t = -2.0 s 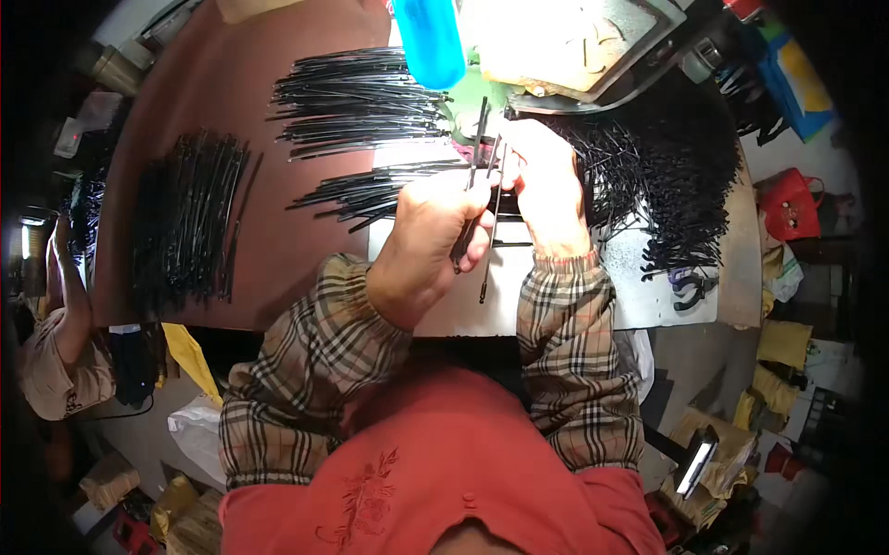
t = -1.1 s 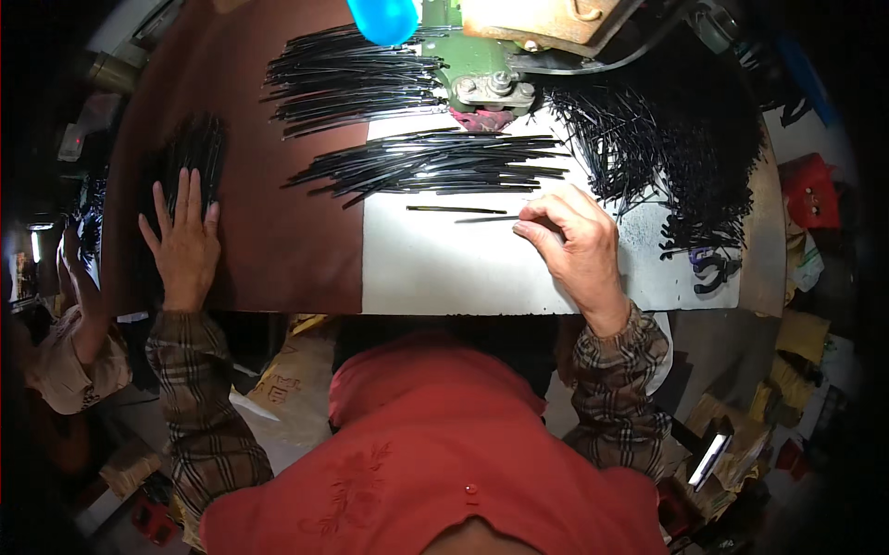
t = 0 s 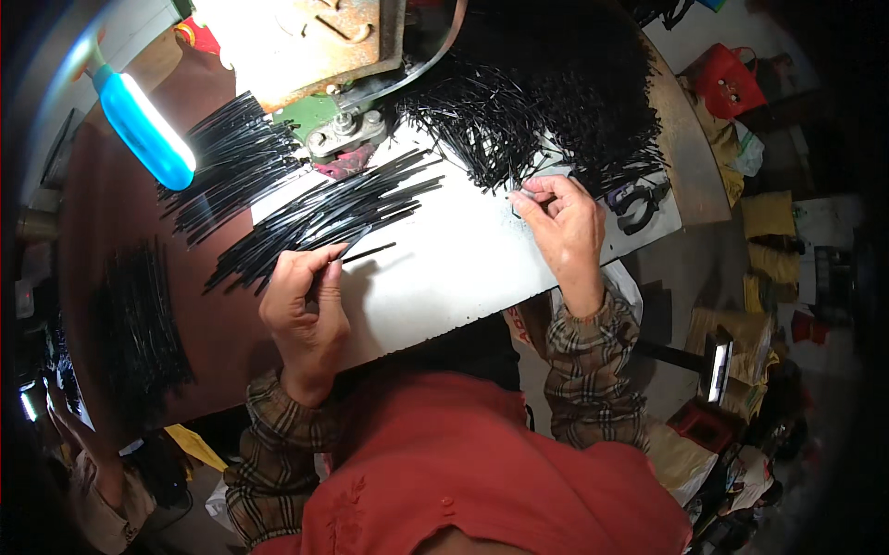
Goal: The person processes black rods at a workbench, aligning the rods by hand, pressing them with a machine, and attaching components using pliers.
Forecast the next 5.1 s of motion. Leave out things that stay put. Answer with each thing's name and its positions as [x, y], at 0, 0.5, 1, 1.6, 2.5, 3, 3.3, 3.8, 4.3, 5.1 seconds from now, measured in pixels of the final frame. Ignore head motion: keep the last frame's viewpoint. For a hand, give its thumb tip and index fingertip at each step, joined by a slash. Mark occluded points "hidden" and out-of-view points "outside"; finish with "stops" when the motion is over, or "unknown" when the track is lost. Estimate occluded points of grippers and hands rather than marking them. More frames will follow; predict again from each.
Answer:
short black rod: [340, 251] [334, 251] [353, 255] [345, 175] [330, 163] [332, 133] [325, 137] [329, 136] [324, 174] [392, 201]
small black link rod: [517, 191] [521, 199] [501, 189] [359, 208] [353, 153] [359, 115] [351, 123] [353, 119] hidden hidden
left hand: [331, 262]/[339, 246] [323, 261]/[330, 246] [338, 267]/[349, 251] [338, 183]/[346, 177] [325, 187]/[327, 163] [327, 152]/[332, 132] [314, 163]/[325, 126] [320, 164]/[327, 130] [333, 171]/[339, 170] [273, 198]/[275, 184]
right hand: [517, 197]/[529, 190] [522, 206]/[524, 209] [519, 200]/[522, 189] [390, 213]/[380, 207] [375, 166]/[364, 163] [373, 133]/[359, 131] [390, 137]/[364, 141] [391, 129]/[364, 134] [421, 189]/[417, 134] [397, 184]/[392, 182]

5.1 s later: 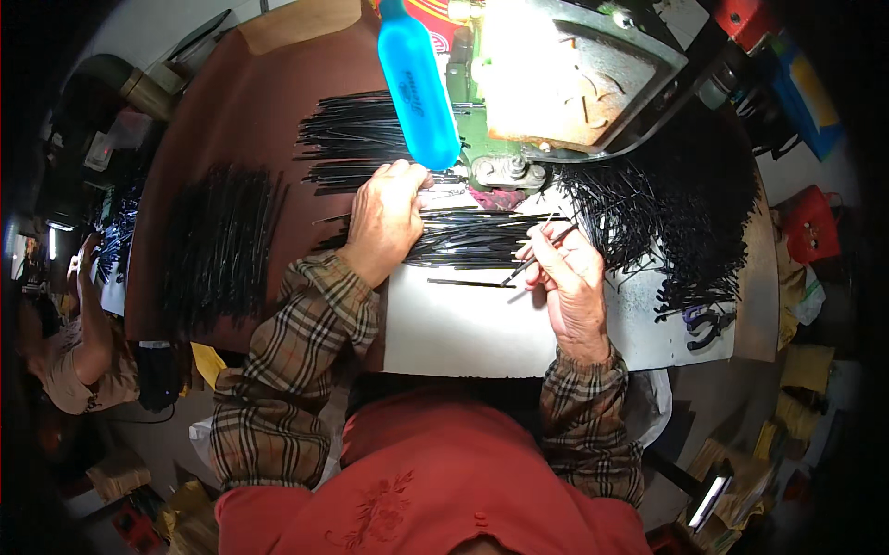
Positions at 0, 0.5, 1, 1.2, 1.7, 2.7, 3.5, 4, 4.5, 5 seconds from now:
short black rod: [539, 253] [527, 231] [532, 233] [530, 230] [537, 201] [534, 211] [554, 191] [558, 192] [572, 173] [570, 168]
long black channel rod: [396, 178] [469, 178] [491, 193] [492, 194] [497, 176] [509, 178] [498, 189] [504, 186] [508, 163] [502, 157]
left hand: [416, 195]/[425, 184] [457, 175]/[482, 156] [496, 201]/[498, 183] [495, 205]/[498, 185] [493, 184]/[499, 158] [474, 199]/[504, 165] [477, 196]/[475, 199] [487, 192]/[485, 193] [487, 162]/[503, 162] [488, 154]/[494, 157]
right hand: [540, 238]/[535, 234] [517, 206]/[504, 199] [526, 210]/[511, 206] [523, 209]/[509, 206] [533, 188]/[514, 184] [535, 189]/[524, 197] [550, 182]/[541, 189] [558, 186]/[550, 186] [567, 166]/[562, 162] [565, 161]/[560, 154]

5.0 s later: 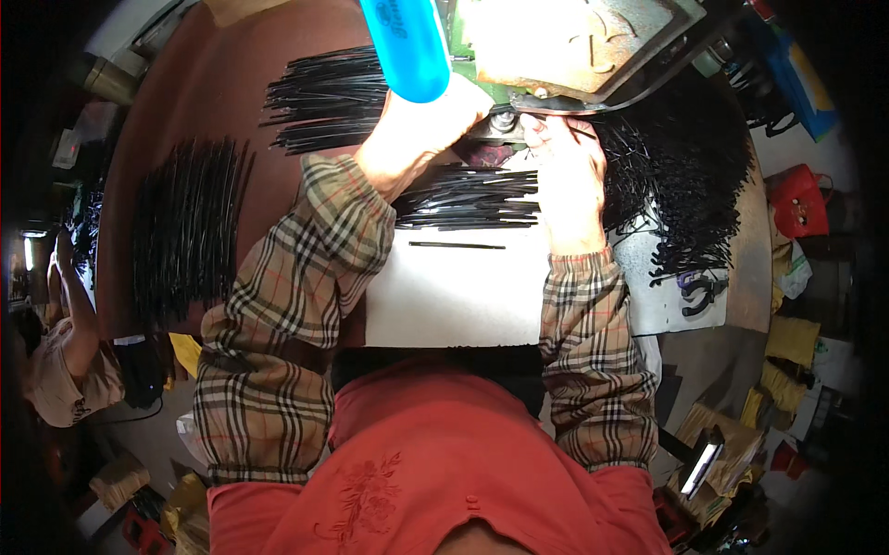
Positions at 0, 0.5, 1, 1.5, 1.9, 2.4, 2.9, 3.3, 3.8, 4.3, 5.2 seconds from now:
short black rod: [561, 125] [565, 127] [465, 161] [459, 268] [441, 269] [470, 221] [461, 230] [463, 230] [461, 227] [455, 238] [463, 206]
long black channel rod: [489, 111] [488, 110] [428, 159] [464, 257] [447, 264] [468, 214] [465, 216] [466, 213] [468, 203] [460, 206] [462, 184]
thin black rod with end tip: hidden hidden hidden [669, 277] [588, 253] [524, 258] [495, 242] [495, 248] [505, 238] [499, 239] [476, 220]
left hand: [474, 108]/[480, 112] [481, 106]/[473, 112] [425, 167]/[434, 151] [464, 214]/[484, 210] [465, 218]/[471, 191] [501, 183]/[502, 149] [500, 177]/[497, 145] [503, 171]/[503, 145] [511, 153]/[514, 125] [480, 213]/[486, 205] [482, 188]/[477, 205]
right hand: [555, 117]/[549, 110] [555, 121]/[546, 112] [559, 201]/[551, 196] [652, 288]/[657, 281] [585, 256]/[592, 247] [521, 173]/[511, 169] [517, 157]/[509, 156] [513, 152]/[502, 153] [522, 132]/[504, 141] [521, 129]/[511, 146] [520, 136]/[504, 137]

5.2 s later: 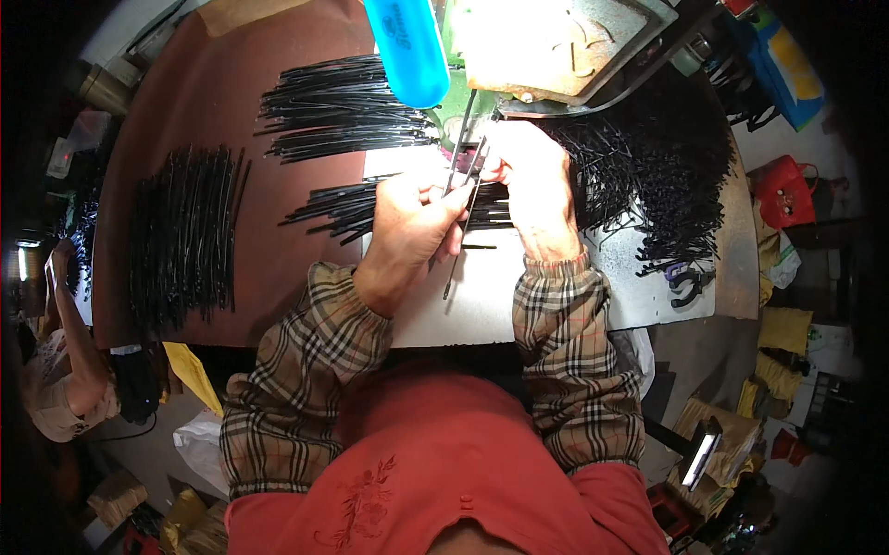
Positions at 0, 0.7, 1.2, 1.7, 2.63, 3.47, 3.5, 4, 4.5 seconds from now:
short black rod: [451, 208] [462, 226] hidden hidden hidden hidden hidden hidden hidden
short black rod: [472, 247] [472, 247] [472, 247] [457, 246] [473, 174] [470, 158] [469, 157] [472, 126] [480, 124]
long black channel rod: [450, 187] [459, 195] [373, 162] hidden hidden hidden hidden hidden hidden
thin black rod with end tip: [465, 222] [486, 233] hidden hidden hidden hidden hidden hidden hidden
small black link rod: hidden hidden hidden [563, 214] [481, 181] [488, 160] [487, 158] [495, 121] [495, 122]
left hand: [470, 191]/[465, 207] [475, 204]/[492, 195] [370, 211]/[378, 206] [413, 257]/[422, 245] [459, 198]/[469, 176] [448, 179]/[459, 162] [448, 175]/[459, 158] [452, 131]/[471, 116] [442, 150]/[475, 119]
right hand: [505, 139]/[489, 140] [515, 142]/[489, 148] [480, 195]/[474, 183] [570, 224]/[580, 224] [498, 201]/[490, 182] [498, 173]/[492, 161] [499, 171]/[494, 159] [498, 138]/[495, 132] [513, 140]/[500, 137]

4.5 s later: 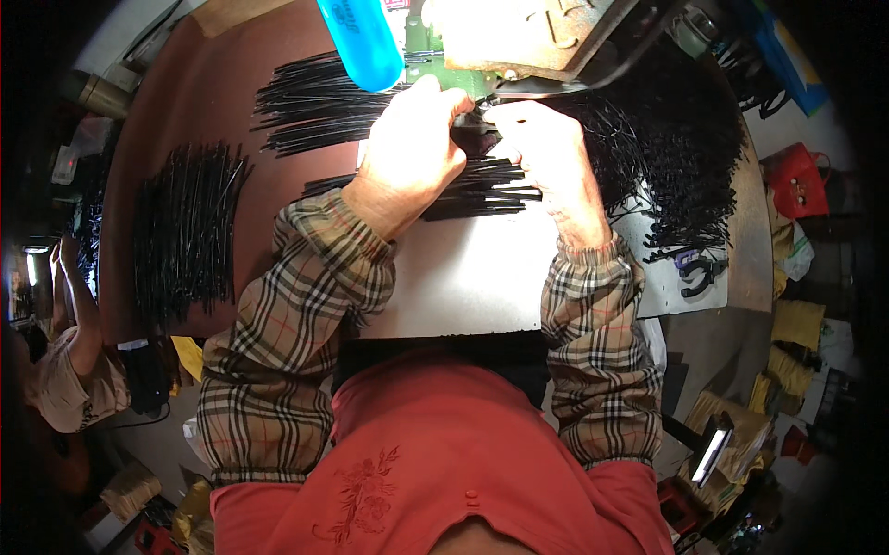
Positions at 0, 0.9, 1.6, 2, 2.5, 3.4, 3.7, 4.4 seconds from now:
short black rod: [472, 108] [516, 173] [503, 194] [513, 200] [501, 184] [505, 171] [510, 146] [516, 146]
long black channel rod: hidden hidden hidden [397, 112] [452, 129] [460, 128] [462, 112] [472, 115]
left hand: [434, 137]/[467, 103] [482, 170]/[489, 168] [395, 96]/[397, 81] [398, 99]/[410, 85] [458, 146]/[458, 132] [463, 146]/[461, 125] [463, 123]/[462, 104] [456, 144]/[464, 119]
right hand: [507, 123]/[494, 121] [517, 167]/[510, 155] [501, 171]/[500, 176] [502, 172]/[496, 171] [485, 155]/[471, 151] [492, 147]/[476, 144] [504, 125]/[484, 125] [507, 124]/[487, 129]

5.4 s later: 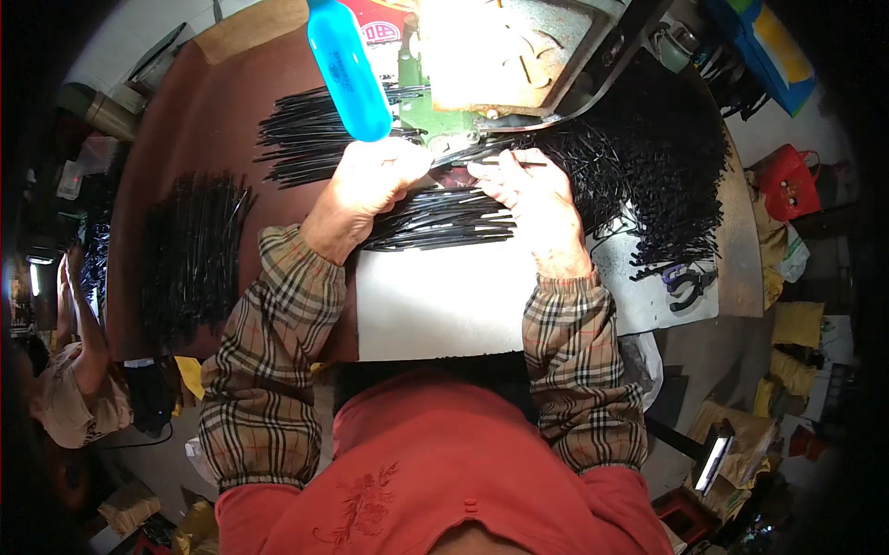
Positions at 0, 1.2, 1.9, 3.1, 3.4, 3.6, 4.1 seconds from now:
short black rod: [511, 164] [517, 167] [523, 152] [534, 147] stops
long black channel rod: [453, 157] [459, 161] [456, 142] [451, 137] [449, 138] [448, 137] [441, 138]
left hand: [427, 164]/[430, 166] [432, 164]/[433, 172] [424, 133]/[438, 149] [449, 131]/[442, 136] [448, 123]/[432, 130] [449, 131]/[441, 133] [430, 126]/[451, 129]
right hand: [508, 155]/[501, 157] [511, 159]/[509, 163] [518, 146]/[518, 146] [530, 137]/[528, 139] stops

